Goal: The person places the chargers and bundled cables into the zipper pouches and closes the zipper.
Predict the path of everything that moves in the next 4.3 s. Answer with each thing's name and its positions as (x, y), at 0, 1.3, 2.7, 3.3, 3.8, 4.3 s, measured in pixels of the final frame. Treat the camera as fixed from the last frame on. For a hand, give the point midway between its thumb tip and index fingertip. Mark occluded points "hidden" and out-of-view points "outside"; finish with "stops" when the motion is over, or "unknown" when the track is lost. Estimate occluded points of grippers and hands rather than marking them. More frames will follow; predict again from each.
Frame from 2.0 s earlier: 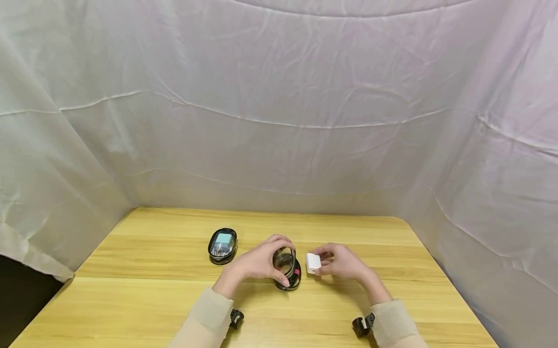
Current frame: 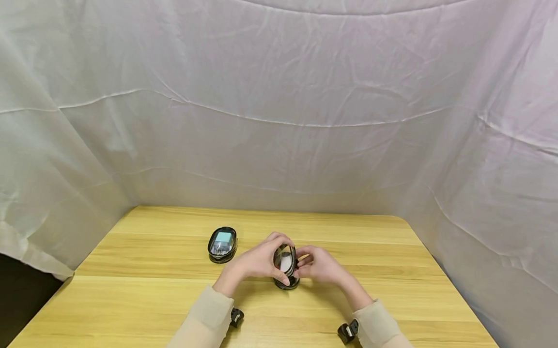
left hand: (293, 265) (295, 276) (293, 277) (288, 276) (290, 274) (282, 271)

